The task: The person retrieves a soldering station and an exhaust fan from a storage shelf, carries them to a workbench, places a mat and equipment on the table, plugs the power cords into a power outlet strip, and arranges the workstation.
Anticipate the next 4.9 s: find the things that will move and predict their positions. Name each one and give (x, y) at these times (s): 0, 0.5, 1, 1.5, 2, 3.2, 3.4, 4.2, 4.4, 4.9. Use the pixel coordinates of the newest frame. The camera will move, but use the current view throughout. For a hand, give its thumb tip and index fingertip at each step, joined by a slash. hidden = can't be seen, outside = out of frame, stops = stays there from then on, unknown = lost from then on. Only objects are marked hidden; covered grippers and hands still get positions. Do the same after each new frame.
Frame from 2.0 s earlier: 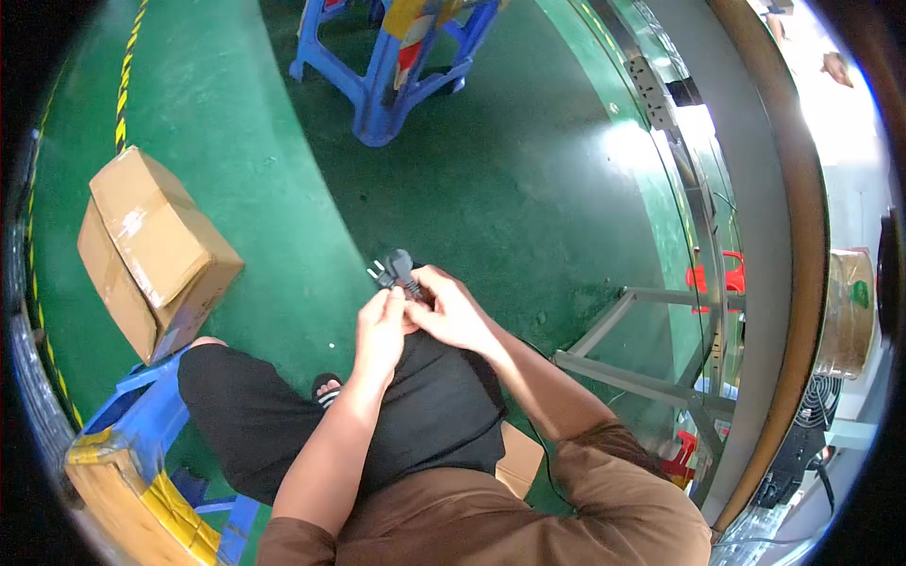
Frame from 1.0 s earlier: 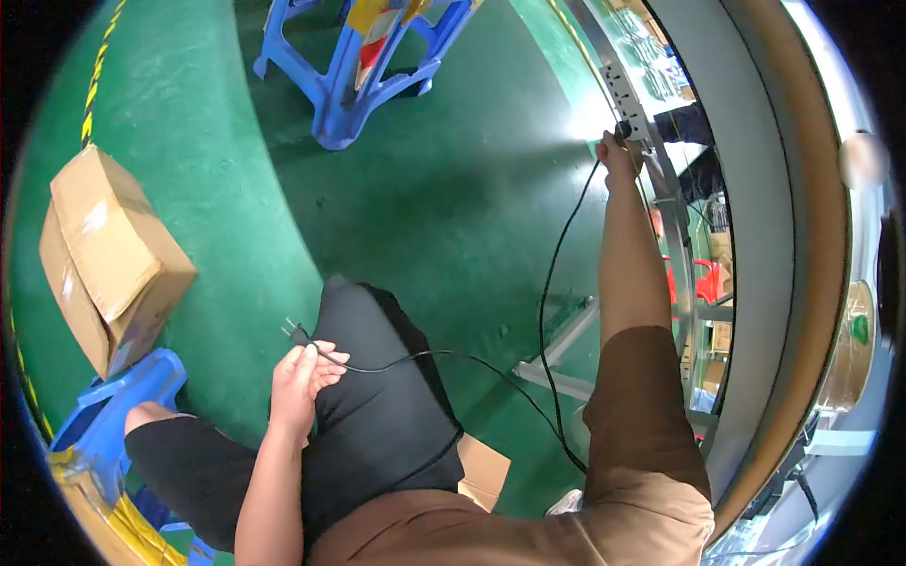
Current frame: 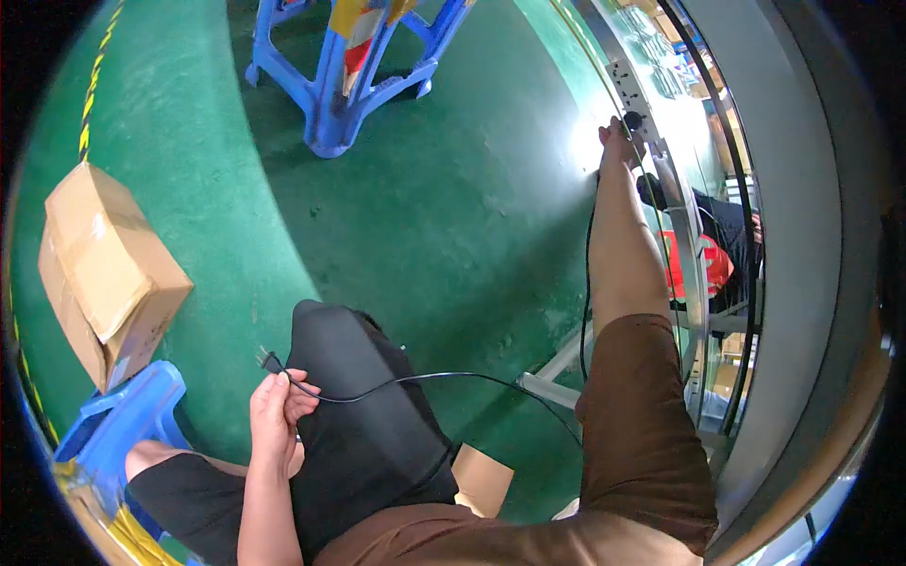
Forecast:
black two-pin plug with thin cord: (272, 362) (268, 364) (261, 365) (280, 307) (356, 257) (560, 169) (604, 121) (610, 100) (608, 96) hidden
left hand: (281, 371)/(299, 373) (276, 373)/(295, 375) (269, 376)/(287, 377) (293, 323)/(313, 328) (321, 317)/(335, 309) (232, 336)/(239, 309) (169, 381)/(173, 359) (190, 414)/(193, 403) (191, 420)/(193, 411) (219, 401)/(215, 382)
right hand: (608, 114)/(610, 124) (622, 111)/(615, 122) (621, 125)/(618, 127) (381, 250)/(376, 243) (374, 288)/(377, 272) (550, 178)/(541, 187) (595, 122)/(586, 130) (620, 98)/(618, 97) (619, 96)/(614, 94) (572, 97)/(608, 102)

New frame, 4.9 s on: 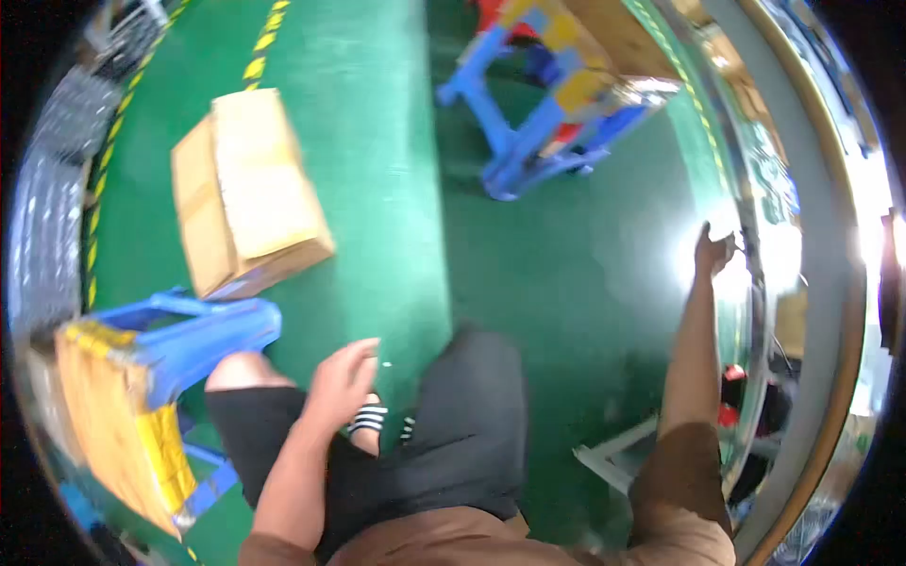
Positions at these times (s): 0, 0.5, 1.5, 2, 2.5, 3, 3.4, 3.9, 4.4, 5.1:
left hand: (372, 362)/(372, 344) (444, 381)/(443, 349) (151, 482)/(155, 424) (149, 424)/(108, 338) (173, 463)/(142, 387) outside/(335, 564) (117, 181)/(141, 179) outside/(496, 482) outside/(473, 518) (685, 459)/(653, 453)
right hand: (708, 221)/(731, 231) (455, 326)/(460, 313) outside outside outside outside outside outside outside outside

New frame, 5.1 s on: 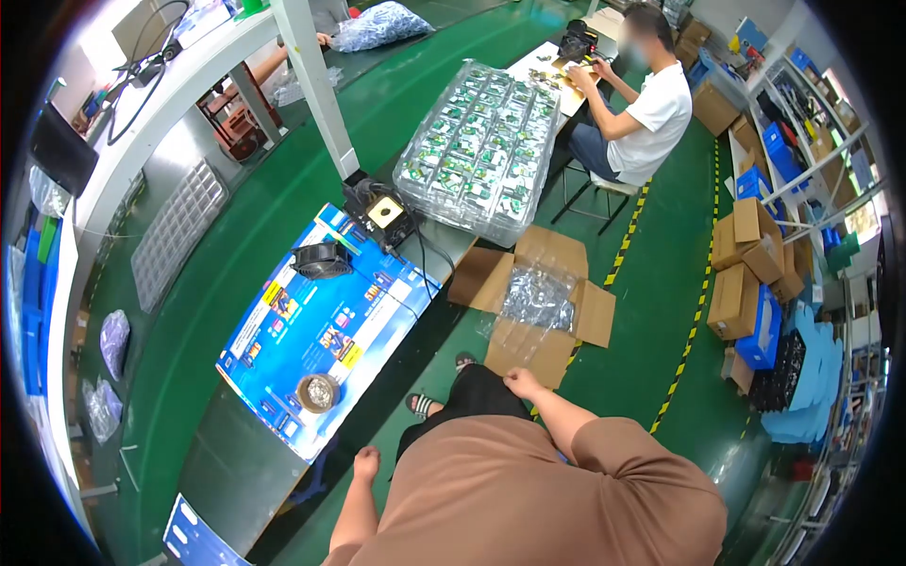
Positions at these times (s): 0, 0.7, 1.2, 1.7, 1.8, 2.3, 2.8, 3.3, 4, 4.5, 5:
left hand: (375, 451)/(378, 451) (447, 311)/(449, 311) (489, 201)/(454, 195) (461, 182)/(437, 167) (460, 180)/(437, 168) (483, 280)/(482, 274) (419, 329)/(420, 325) (407, 317)/(399, 312) (400, 254)/(379, 241) (397, 294)/(377, 278) (392, 356)/(370, 327)
right hand: (505, 378)/(506, 376) (533, 230)/(528, 235) (525, 214)/(511, 224) (500, 209)/(492, 222) (496, 210)/(490, 223) (497, 216)/(492, 217) (457, 230)/(456, 225) (406, 228)/(408, 202) (429, 240)/(420, 208) (451, 241)/(445, 224) (439, 311)/(435, 310)

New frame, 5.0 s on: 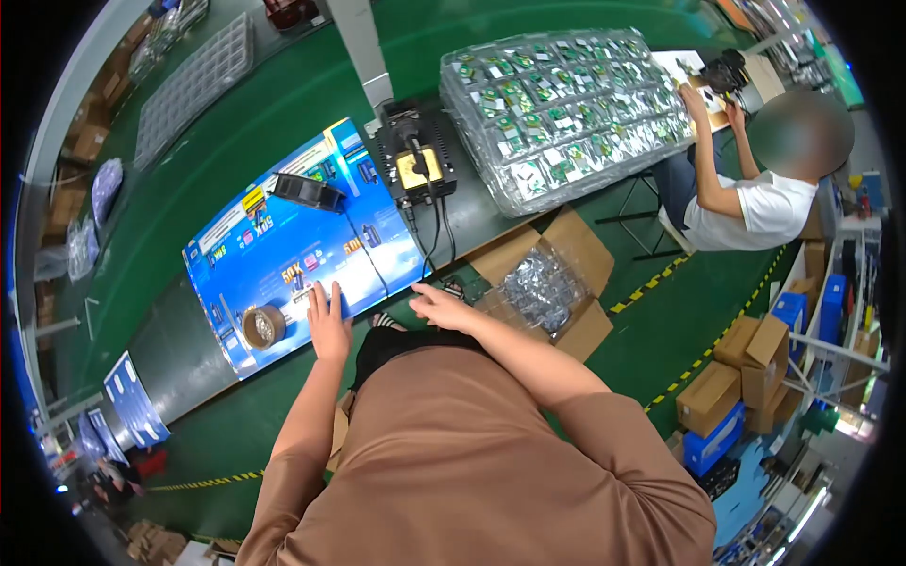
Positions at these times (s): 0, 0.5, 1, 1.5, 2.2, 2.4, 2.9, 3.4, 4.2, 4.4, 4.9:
black exhaust fan: (307, 191) (307, 191) (307, 191) (307, 191) (321, 185) (336, 176) (339, 175) (343, 175) (341, 166) stops
left hand: (346, 321)/(334, 285) (341, 323)/(340, 295) (341, 322)/(340, 292) (343, 331)/(337, 298) (336, 341)/(335, 306) (338, 342)/(336, 307) (356, 326)/(363, 294) (382, 314)/(394, 282) (341, 357)/(346, 348) (330, 375)/(334, 370) (337, 397)/(339, 394)
right hand: (413, 302)/(412, 292) (416, 281)/(408, 293) (420, 276)/(412, 292) (317, 223)/(326, 196) (326, 215)/(337, 186) (339, 202)/(352, 174) (342, 202)/(356, 172) (346, 201)/(359, 170) (384, 329)/(393, 327) (460, 369)/(468, 375) (473, 366)/(476, 365)

